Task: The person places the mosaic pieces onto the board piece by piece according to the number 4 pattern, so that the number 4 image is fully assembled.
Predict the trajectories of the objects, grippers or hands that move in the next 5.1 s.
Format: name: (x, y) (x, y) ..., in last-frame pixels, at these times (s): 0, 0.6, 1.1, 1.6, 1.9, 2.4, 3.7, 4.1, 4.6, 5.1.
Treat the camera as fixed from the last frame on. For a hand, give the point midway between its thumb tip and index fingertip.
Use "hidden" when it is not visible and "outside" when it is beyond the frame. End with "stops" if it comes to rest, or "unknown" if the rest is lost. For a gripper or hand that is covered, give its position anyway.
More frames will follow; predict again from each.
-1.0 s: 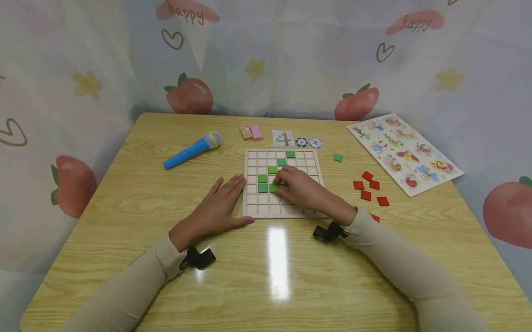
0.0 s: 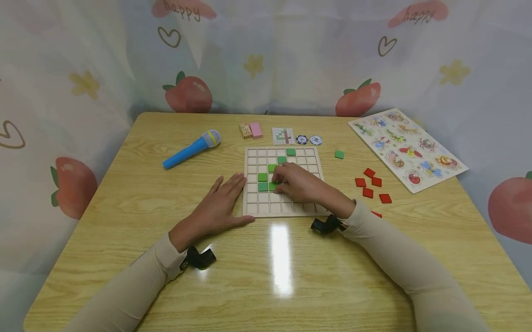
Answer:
dark green square tile: (339, 154) (339, 154) (339, 154) (340, 154) (339, 156) (318, 160) (285, 187) stops
right hand: (275, 187) (334, 149) (349, 151) (345, 155) (345, 155) (326, 160) (289, 188) (342, 162) (395, 175) (383, 182)

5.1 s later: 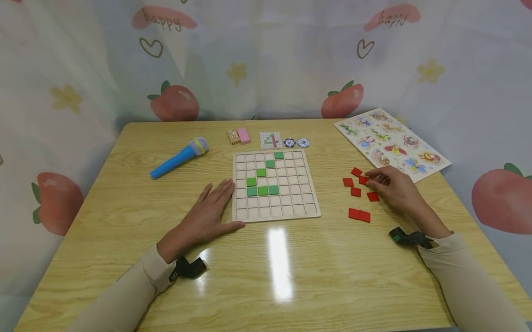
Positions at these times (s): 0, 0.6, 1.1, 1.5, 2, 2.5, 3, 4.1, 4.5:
red square tile: (363, 180) (364, 180) (362, 175) (336, 161) (287, 161) (279, 162) stops
right hand: (370, 180) (369, 182) (369, 177) (342, 164) (291, 163) (281, 165) (297, 162) (364, 208) (362, 216)

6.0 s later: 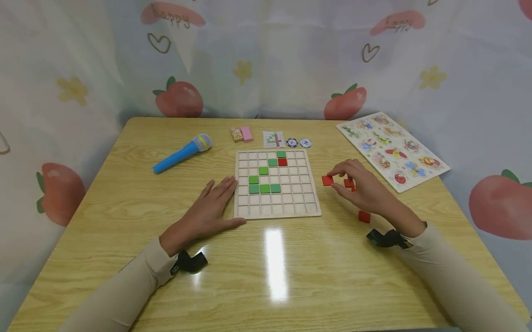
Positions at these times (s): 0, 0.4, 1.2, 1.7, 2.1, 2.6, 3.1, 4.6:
red square tile: (327, 181) (303, 166) (282, 170) stops
red square tile: (364, 217) (364, 217) (364, 217) (364, 217) (364, 217) (364, 217) (364, 216) (295, 178)
right hand: (335, 183) (308, 169) (286, 172) (288, 173) (340, 179) (377, 215) (370, 220) (301, 181)

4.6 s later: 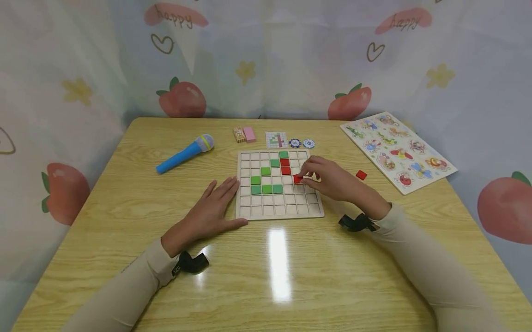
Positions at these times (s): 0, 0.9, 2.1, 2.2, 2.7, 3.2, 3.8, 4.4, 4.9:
red square tile: (298, 179) (286, 180) stops
red square tile: (378, 200) (378, 200) (378, 200) (378, 200) (378, 201) (371, 195) (303, 185) (288, 189) (288, 189)
right hand: (303, 182) (291, 185) (388, 198) (387, 200) (383, 204) (377, 199) (309, 189) (292, 193) (295, 194)

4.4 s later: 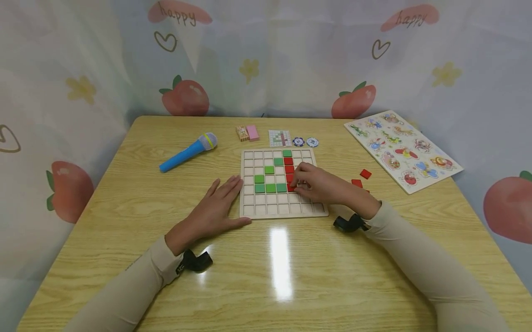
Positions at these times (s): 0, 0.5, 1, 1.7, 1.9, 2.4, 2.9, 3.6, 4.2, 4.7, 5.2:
red square tile: (365, 194) (365, 194) (365, 194) (364, 194) (365, 195) (340, 186) (299, 195) (293, 197) stops
right hand: (296, 192) (299, 192) (367, 177) (370, 196) (371, 197) (347, 192) (305, 201) (299, 205) (354, 180) (365, 186) (366, 187)

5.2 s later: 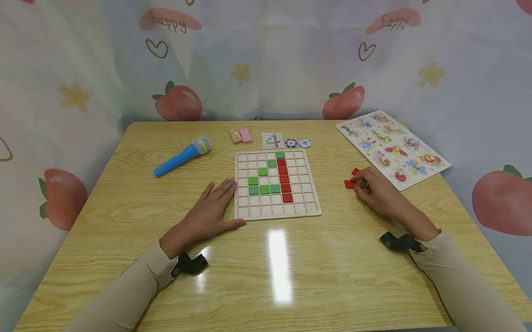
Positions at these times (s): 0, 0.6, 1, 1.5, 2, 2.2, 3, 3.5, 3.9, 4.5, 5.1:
red square tile: (350, 184) (350, 183) (328, 187) (291, 205) stops
red square tile: (356, 172) (356, 172) (356, 172) (356, 172) (356, 172) (356, 172) (356, 172) (358, 171) (338, 173) (298, 184) (295, 186)
right hand: (357, 185) (355, 185) (334, 191) (298, 211) (294, 216) (294, 216) (363, 167) (361, 173) (342, 175) (303, 190) (301, 193)

